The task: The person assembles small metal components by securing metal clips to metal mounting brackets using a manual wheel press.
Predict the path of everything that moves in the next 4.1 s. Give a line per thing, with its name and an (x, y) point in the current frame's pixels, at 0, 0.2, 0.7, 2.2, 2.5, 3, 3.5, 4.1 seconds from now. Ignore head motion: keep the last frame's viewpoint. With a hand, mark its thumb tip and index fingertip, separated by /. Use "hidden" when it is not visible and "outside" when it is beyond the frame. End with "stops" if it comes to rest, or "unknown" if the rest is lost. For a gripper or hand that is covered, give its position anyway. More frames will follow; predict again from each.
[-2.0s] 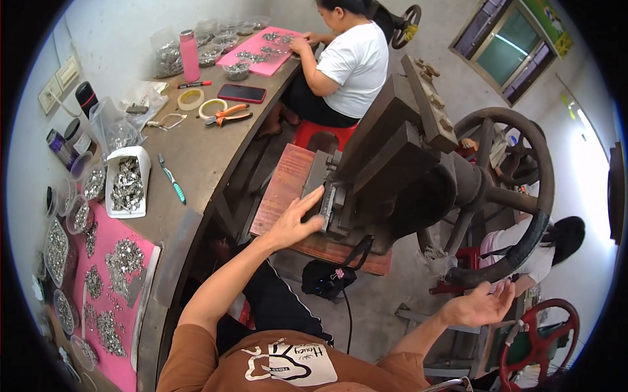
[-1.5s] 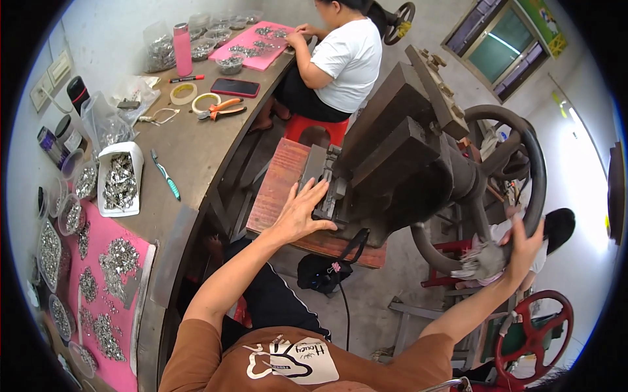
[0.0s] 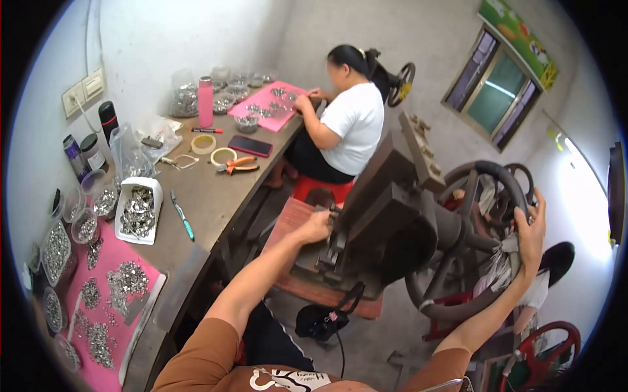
large dark press handwheel: (469, 238) (468, 235) (460, 250) hidden hidden hidden hidden hidden
long hinged metal jig: (333, 240) (328, 247) (257, 269) (145, 351) stops
left hand: (323, 227)/(328, 212) (322, 254)/(323, 234) (248, 281)/(240, 270) (138, 388)/(131, 384) (148, 372)/(143, 367) (145, 365)/(138, 353) (148, 360)/(130, 350) (138, 293)/(137, 291)
right hand: (514, 208)/(528, 187) (517, 204)/(526, 184) (283, 279)/(287, 244) (162, 324)/(148, 308) (161, 325)/(148, 310) (151, 316)/(144, 318) (154, 273)/(149, 271) (155, 292)/(152, 290)

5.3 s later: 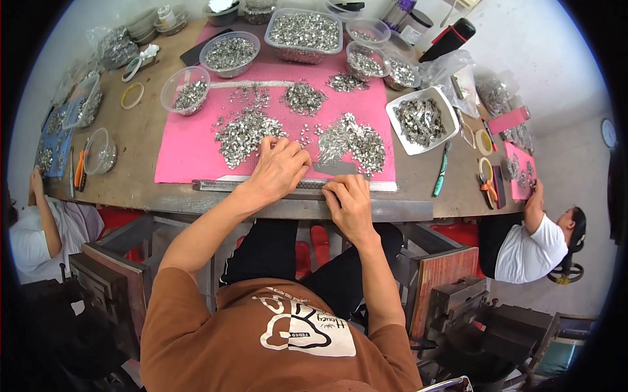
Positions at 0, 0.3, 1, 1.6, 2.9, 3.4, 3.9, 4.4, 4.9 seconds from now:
left hand: (305, 169)/(304, 166) (318, 189)/(317, 184) (317, 189)/(316, 184) (314, 188)/(314, 181) (315, 196)/(315, 190) (314, 187)/(312, 183) stops
right hand: (327, 191)/(329, 187) (356, 185)/(358, 180) (362, 170)/(365, 168) (360, 172)/(362, 168) (328, 190)/(332, 187) (333, 188)/(334, 182) (374, 129)/(374, 127) (359, 122)/(358, 118) (348, 116)/(349, 112)

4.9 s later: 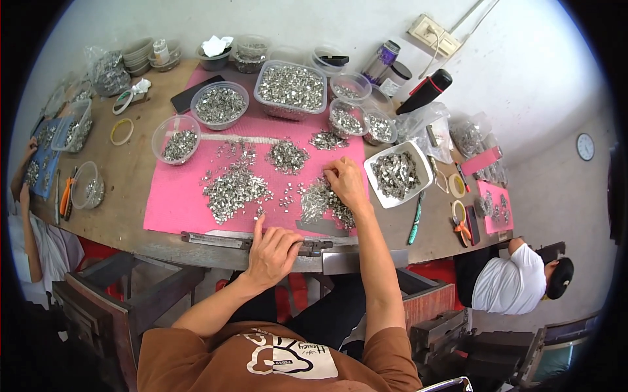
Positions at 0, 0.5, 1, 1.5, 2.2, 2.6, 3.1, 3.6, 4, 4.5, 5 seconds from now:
left hand: (298, 243)/(298, 238) (295, 243)/(297, 238) (291, 240)/(293, 236) (232, 214)/(232, 208) (249, 220)/(249, 217) (265, 243)/(262, 239) (261, 218)/(256, 215) (263, 217)/(261, 212) (255, 218)/(254, 213) (252, 219)/(249, 217) (253, 221)/(252, 218)
right hand: (327, 171)/(328, 167) (333, 175)/(335, 177) (314, 246)/(315, 243) (316, 240)/(316, 236) (268, 218)/(267, 215) (277, 243)/(279, 240) (277, 247)/(275, 243) (268, 203)/(266, 198) (265, 199)/(267, 197) (265, 198)/(269, 198) (269, 198)/(274, 198)

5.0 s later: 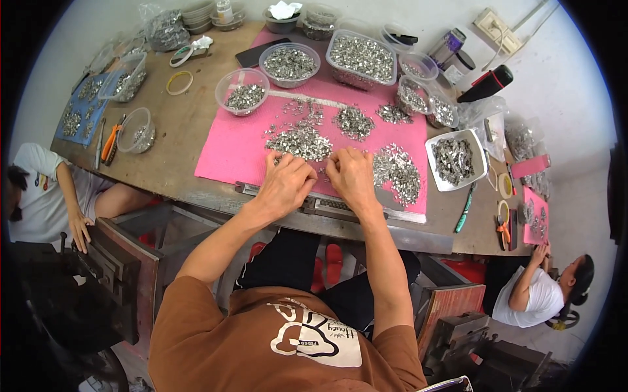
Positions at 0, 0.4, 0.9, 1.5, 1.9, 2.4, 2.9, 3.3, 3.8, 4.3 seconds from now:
left hand: (311, 182)/(311, 178) (326, 207)/(326, 203) (292, 169)/(294, 163) (314, 194)/(319, 178) (297, 175)/(297, 171) (305, 172)/(305, 168) (299, 176)/(298, 173) (304, 182)/(304, 178) (333, 207)/(332, 203) (333, 208)/(332, 203)
right hand: (330, 161)/(335, 162) (347, 183)/(349, 182) (342, 184)/(344, 182) (343, 185)/(345, 181) (345, 185)/(346, 180) (341, 207)/(344, 203) (328, 193)/(328, 189) (323, 178)/(327, 176) (345, 209)/(348, 204) (337, 186)/(337, 181)

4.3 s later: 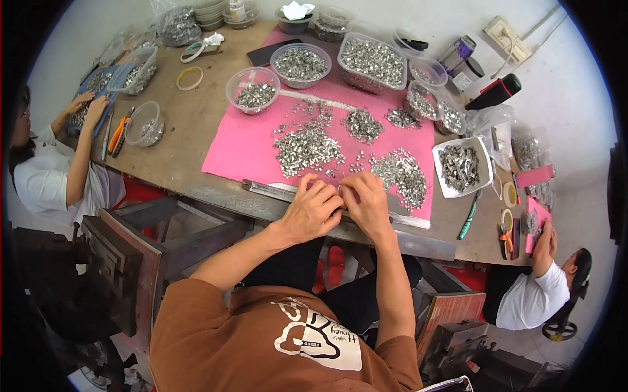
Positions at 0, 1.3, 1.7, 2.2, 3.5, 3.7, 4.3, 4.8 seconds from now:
left hand: (338, 210)/(338, 205) (338, 211)/(339, 206) (335, 210)/(338, 205) (310, 169)/(308, 165) (333, 196)/(335, 192) (346, 211)/(346, 207) (323, 201)/(321, 191) (313, 219)/(307, 210)
right hand: (343, 189)/(344, 184) (353, 214)/(355, 210) (353, 215)/(355, 210) (350, 209)/(351, 200) (360, 213)/(363, 210) (362, 215)/(363, 210) (378, 219)/(382, 212) (365, 232)/(376, 226)

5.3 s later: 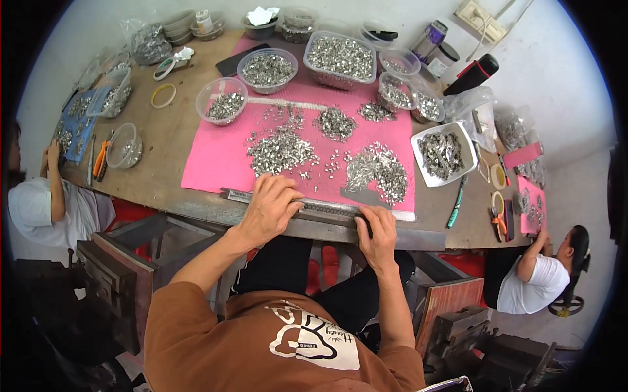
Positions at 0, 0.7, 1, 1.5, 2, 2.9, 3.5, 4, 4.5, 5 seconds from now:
left hand: (299, 207)/(298, 195) (297, 193)/(300, 166) (313, 182)/(309, 152) (301, 183)/(302, 177) (312, 181)/(309, 176) (315, 177)/(312, 173) (306, 206)/(305, 201) stops
right hand: (358, 220)/(363, 205) (329, 185)/(327, 163) (322, 179)/(317, 159) (342, 187)/(337, 176) (341, 184)/(340, 178) (329, 177)/(333, 175) (322, 209)/(323, 203) (324, 209)/(325, 201) (327, 178)/(328, 172) (328, 184)/(329, 180)

